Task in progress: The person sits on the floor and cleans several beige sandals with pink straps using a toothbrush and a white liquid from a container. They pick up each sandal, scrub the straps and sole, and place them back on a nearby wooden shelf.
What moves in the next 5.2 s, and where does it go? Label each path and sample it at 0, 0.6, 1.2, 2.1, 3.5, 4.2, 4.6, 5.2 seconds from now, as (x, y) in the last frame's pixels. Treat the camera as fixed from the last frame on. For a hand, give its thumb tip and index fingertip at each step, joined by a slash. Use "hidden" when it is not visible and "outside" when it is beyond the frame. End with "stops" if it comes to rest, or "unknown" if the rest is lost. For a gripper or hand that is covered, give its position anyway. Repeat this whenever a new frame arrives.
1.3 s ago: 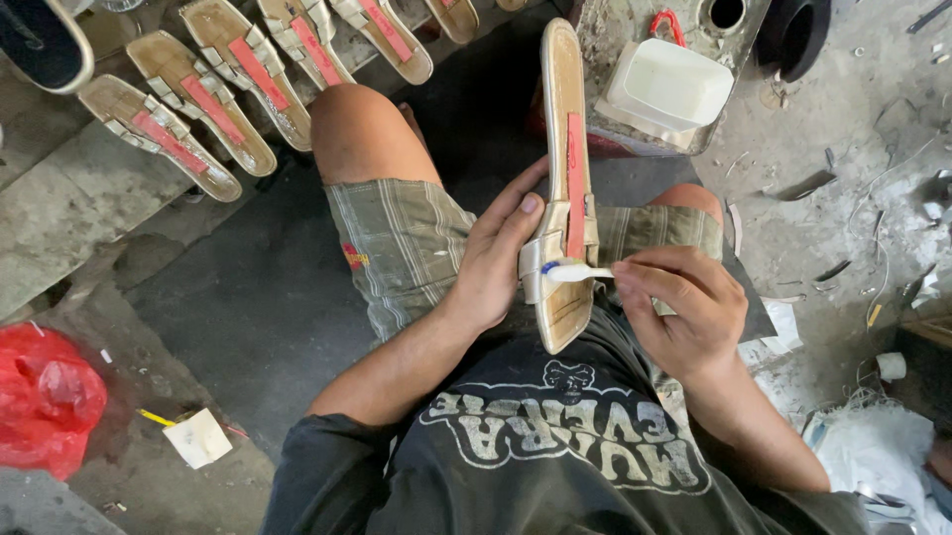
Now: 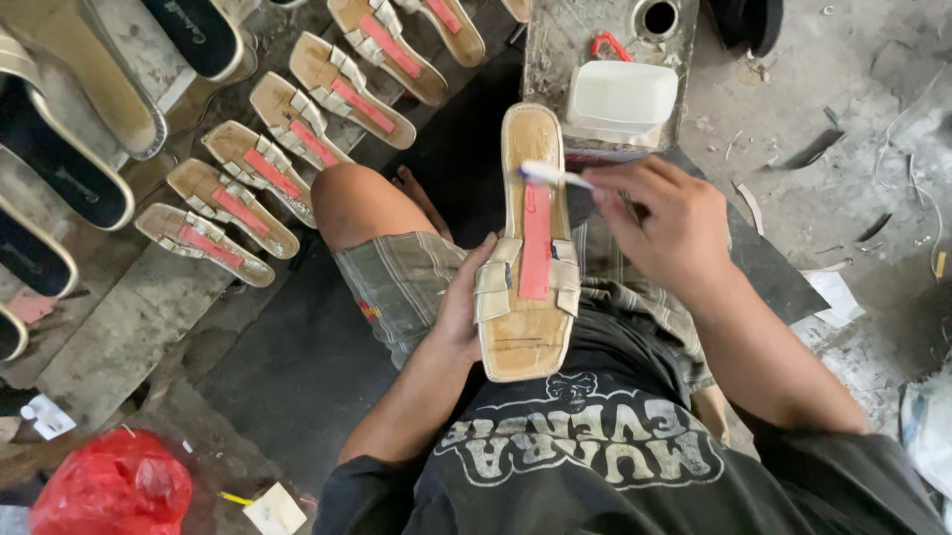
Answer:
white and blue toothbrush: (583, 181) (587, 216) (501, 206) (510, 193) (534, 232) (616, 227) (632, 210) (657, 183)
beige sandal with pink strip: (528, 250) (494, 259) (421, 295) hidden (170, 264) stops
beige sandal with pink strip: hidden hidden hidden hidden (76, 291) (535, 213) (507, 237) (507, 213)
left hand: (490, 235)/(545, 237) (543, 315)/(450, 212) (420, 342)/(319, 279) (213, 251)/(134, 279) (209, 370)/(218, 358) (493, 186)/(502, 146) (523, 265)/(475, 199) (537, 263)/(482, 204)
right hand: (609, 204)/(604, 190) (603, 208)/(568, 190) (502, 229)/(480, 203) (499, 193)/(499, 206) (505, 257)/(518, 247) (580, 283)/(600, 245) (665, 117)/(652, 101) (670, 200)/(661, 183)

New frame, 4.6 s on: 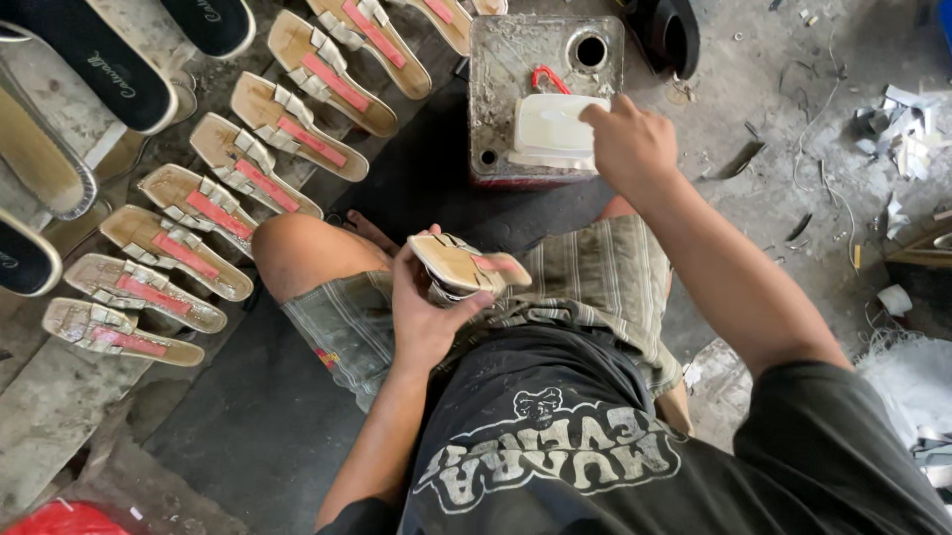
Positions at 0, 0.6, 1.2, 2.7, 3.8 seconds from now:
white and blue toothbrush: (582, 229) (602, 201) (531, 270) (555, 300) (564, 309)
beige sandal with pink strip: (466, 269) (462, 248) (464, 246) (501, 288) (519, 329)
left hand: (485, 295)/(430, 235) (498, 292)/(435, 244) (508, 299)/(465, 279) (528, 357)/(465, 247) (503, 367)/(471, 238)
right hand: (602, 135)/(588, 122) (616, 217)/(605, 201) (543, 282)/(538, 266) (559, 299)/(558, 290) (575, 299)/(573, 292)

